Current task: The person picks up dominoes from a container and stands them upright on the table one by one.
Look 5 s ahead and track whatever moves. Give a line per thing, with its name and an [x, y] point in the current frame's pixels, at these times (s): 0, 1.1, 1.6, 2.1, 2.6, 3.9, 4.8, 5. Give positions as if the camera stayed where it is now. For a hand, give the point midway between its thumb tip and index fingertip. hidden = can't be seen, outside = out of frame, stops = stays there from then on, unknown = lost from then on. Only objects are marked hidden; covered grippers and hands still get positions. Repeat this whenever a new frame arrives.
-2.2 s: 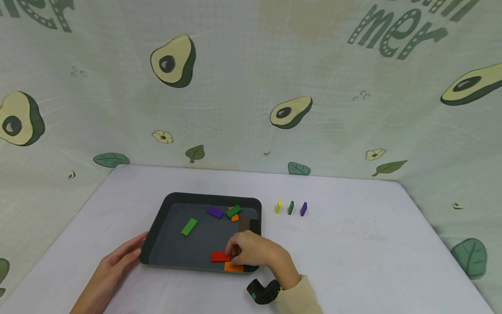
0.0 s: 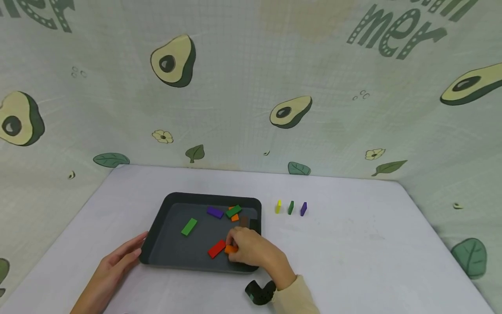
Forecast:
orange domino: [231, 249] [253, 214] [262, 209] [275, 204] [281, 204] [303, 198] [316, 195] [318, 195]
right hand: [229, 256] [252, 220] [263, 213] [276, 208] [285, 205] [308, 199] [320, 196] [321, 197]

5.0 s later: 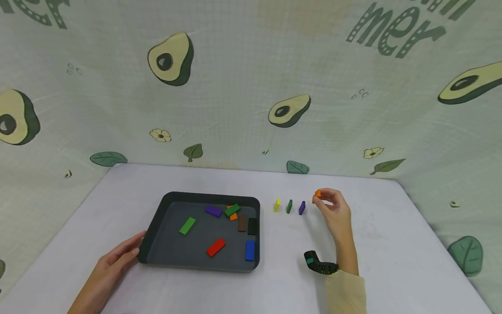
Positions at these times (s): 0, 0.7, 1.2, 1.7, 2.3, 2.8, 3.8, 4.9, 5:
orange domino: [317, 194] [318, 201] [317, 204] [315, 206] stops
right hand: [320, 196] [322, 202] [319, 205] [319, 208] [319, 209] [319, 209] [322, 202] [281, 198] [275, 200]

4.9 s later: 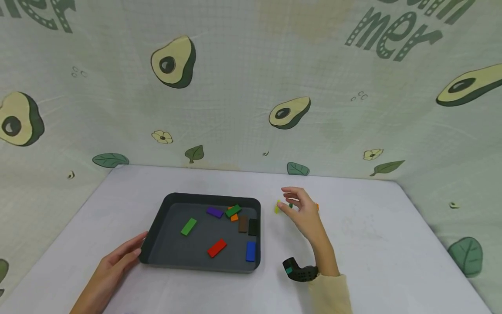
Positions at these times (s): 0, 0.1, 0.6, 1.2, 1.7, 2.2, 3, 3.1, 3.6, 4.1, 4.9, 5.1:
brown domino: [243, 225] [243, 225] [243, 225] [243, 225] [243, 225] [243, 229] [245, 227] [244, 227] [244, 227] [247, 222] [258, 209] [263, 207]
right hand: [282, 198] [276, 200] [254, 211] [239, 224] [239, 230] [237, 234] [237, 234] [237, 235] [239, 236] [241, 227] [261, 212] [266, 209]

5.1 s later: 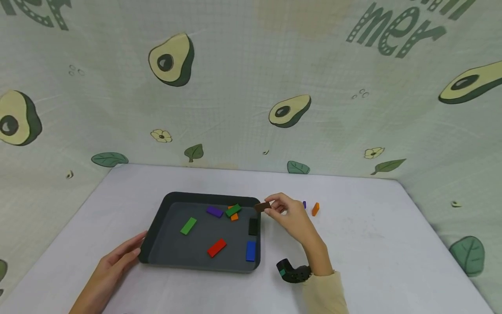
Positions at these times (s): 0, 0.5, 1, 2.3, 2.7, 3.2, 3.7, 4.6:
brown domino: [263, 207] [279, 200] [301, 194] [309, 239] stops
purple domino: [304, 205] [304, 205] [304, 205] [304, 205] [291, 200] [291, 200] [291, 200] [298, 214]
right hand: [266, 209] [285, 201] [308, 195] [303, 208] [299, 211] [298, 211] [298, 213] [304, 228]

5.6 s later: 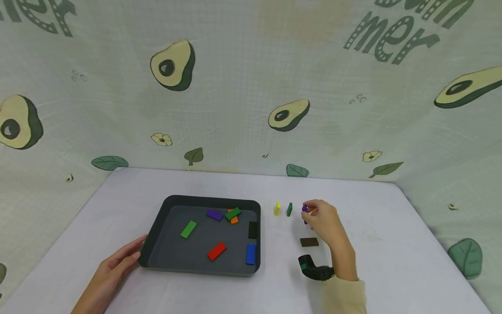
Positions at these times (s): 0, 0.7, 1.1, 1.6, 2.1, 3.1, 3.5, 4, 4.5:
brown domino: [309, 242] [309, 242] [309, 242] [309, 242] [309, 242] [310, 244] [307, 240] [319, 207] [330, 208]
right hand: [307, 212] [309, 209] [309, 209] [309, 209] [308, 208] [306, 247] [305, 247] [316, 208] [335, 203]

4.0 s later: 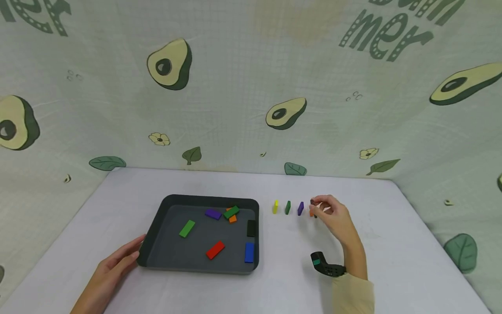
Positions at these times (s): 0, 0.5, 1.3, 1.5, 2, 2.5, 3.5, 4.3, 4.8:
brown domino: [315, 204] [327, 206] [324, 209] stops
right hand: [313, 206] [333, 200] [329, 207] [329, 208] [330, 209] [330, 210] [331, 205] [288, 206] [249, 227]

